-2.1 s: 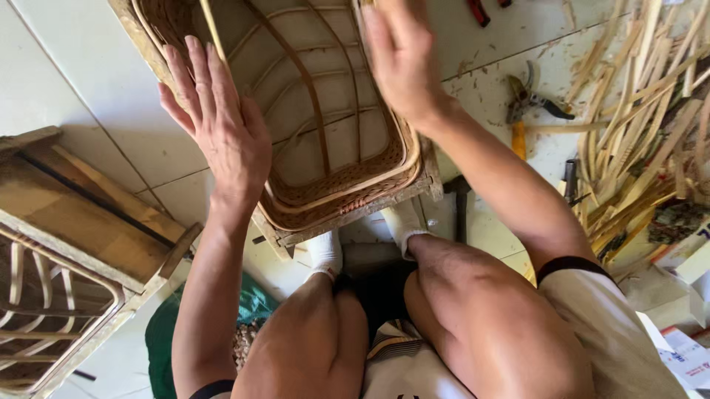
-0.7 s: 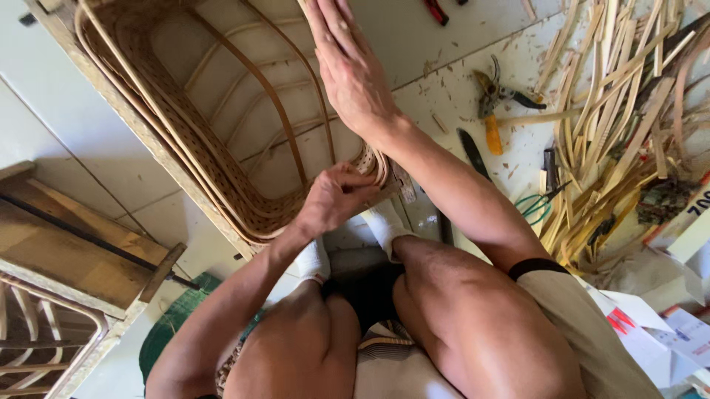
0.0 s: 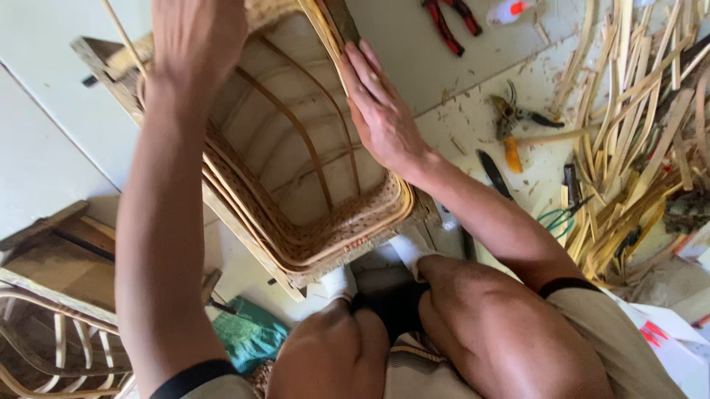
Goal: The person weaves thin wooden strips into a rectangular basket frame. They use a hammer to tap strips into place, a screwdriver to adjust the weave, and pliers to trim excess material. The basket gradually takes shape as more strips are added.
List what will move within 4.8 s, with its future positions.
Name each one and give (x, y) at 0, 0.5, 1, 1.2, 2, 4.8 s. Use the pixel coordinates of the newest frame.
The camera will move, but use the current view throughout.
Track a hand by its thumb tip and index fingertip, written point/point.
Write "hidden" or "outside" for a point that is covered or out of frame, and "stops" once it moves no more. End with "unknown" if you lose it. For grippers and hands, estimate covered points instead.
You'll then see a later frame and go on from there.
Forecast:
right hand: (355, 96)/(344, 58) (344, 112)/(375, 47) (304, 21)/outside (312, 27)/outside (294, 61)/(303, 32) (220, 145)/(196, 121)

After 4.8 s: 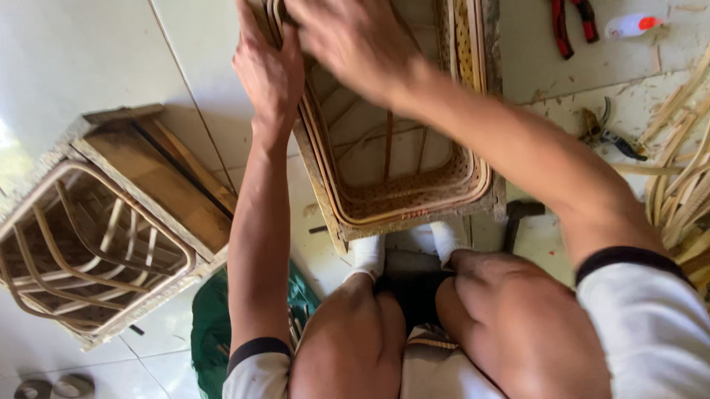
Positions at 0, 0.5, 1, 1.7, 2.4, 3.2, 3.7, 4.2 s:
pruning shears with orange and black handles: (597, 133) (597, 133) (597, 133) (597, 133) (597, 133) (592, 158) (619, 195) (392, 64)
long thin rattan rim strip: (408, 206) (417, 197) (415, 213) (411, 219) (376, 219) (394, 216) (402, 221) (406, 212)
left hand: (282, 26)/outside (280, 29)/outside (274, 41)/(232, 8) outside outside outside outside outside
right hand: (314, 87)/(301, 56) (371, 233)/(359, 210) outside outside (595, 168)/(602, 158) (563, 181)/(621, 141) (591, 243)/(574, 213) (384, 95)/(396, 91)

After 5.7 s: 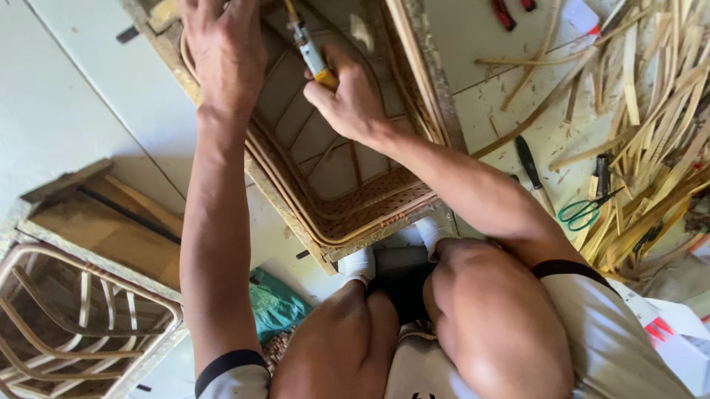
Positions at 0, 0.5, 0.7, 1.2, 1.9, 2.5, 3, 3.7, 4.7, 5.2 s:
pruning shears with orange and black handles: (311, 55) (568, 107) stops
left hand: (252, 5)/outside (251, 8)/outside outside (278, 8)/(267, 4) (281, 24)/(283, 12) (273, 21)/(279, 14) (282, 19)/(278, 14) (291, 16)/(281, 12) (288, 15)/(280, 20) (278, 21)/(269, 17)
right hand: (313, 87)/(313, 77) (553, 124)/(592, 92) (547, 134)/(596, 95) (304, 2)/(300, 12) (295, 3)/outside outside outside unknown

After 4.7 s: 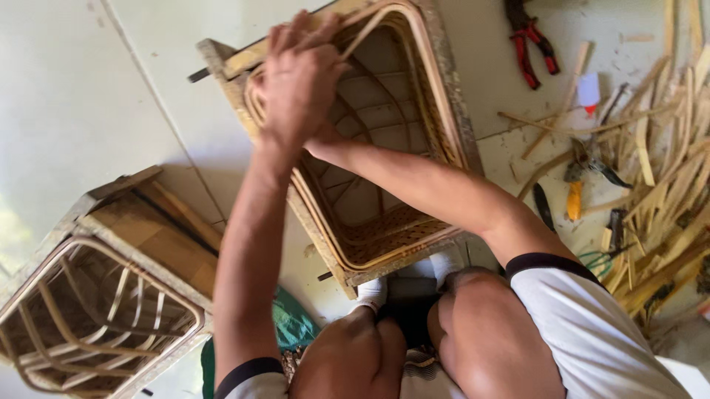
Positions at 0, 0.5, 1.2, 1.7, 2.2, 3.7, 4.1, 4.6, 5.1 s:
pruning shears with orange and black handles: (582, 164) (582, 164) (582, 164) (582, 164) (582, 164) (358, 106) (357, 100) (541, 104) (573, 133)
long thin rattan rim strip: (402, 244) (410, 250) (402, 244) (403, 253) (392, 261) (407, 255) (405, 251) (413, 254) (412, 250)
left hand: (341, 64)/(333, 67) (333, 70)/(326, 66) (330, 61)/(319, 57) (325, 82)/(311, 72) (296, 98)/(299, 76) (313, 50)/(315, 41) (317, 49)/(316, 39) (311, 52)/(326, 35) (329, 55)/(321, 40)

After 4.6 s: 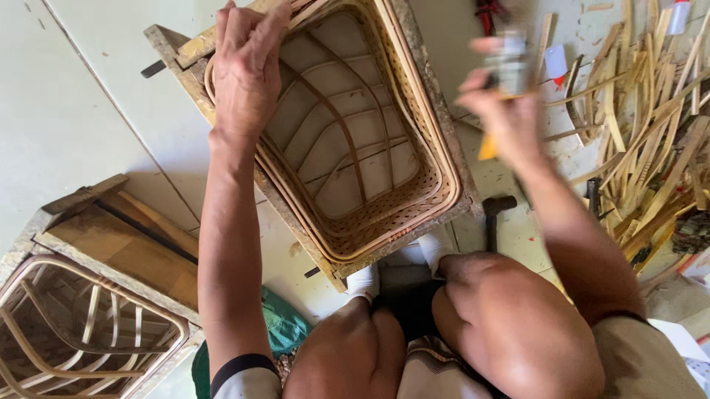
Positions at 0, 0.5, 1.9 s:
pruning shears with orange and black handles: (507, 72) (541, 103) (554, 98)
left hand: (273, 36)/(286, 16) (293, 39)/(283, 23) (291, 61)/(288, 48)
right hand: (470, 100)/(477, 59) (519, 102)/(565, 58) (298, 32)/(299, 35)

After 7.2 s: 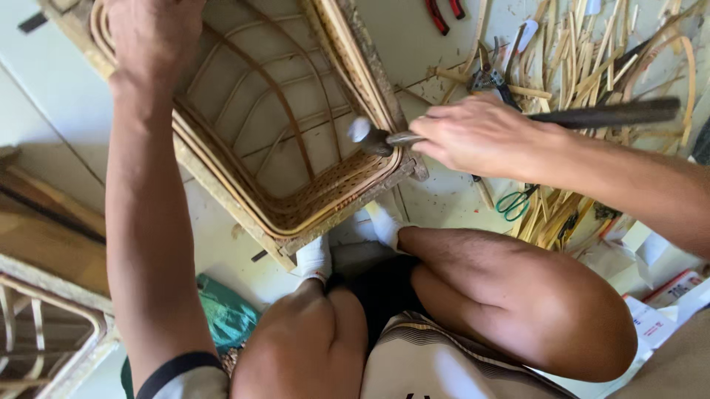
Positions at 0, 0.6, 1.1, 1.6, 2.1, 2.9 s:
dark metal hammer: (416, 136) (391, 155) (309, 209) (382, 149) (436, 191) (431, 204)
right hand: (420, 149)/(433, 139) (402, 162)/(403, 152) (323, 212)/(316, 197) (385, 172)/(387, 158) (428, 195)/(434, 189) (191, 144)/(204, 136)

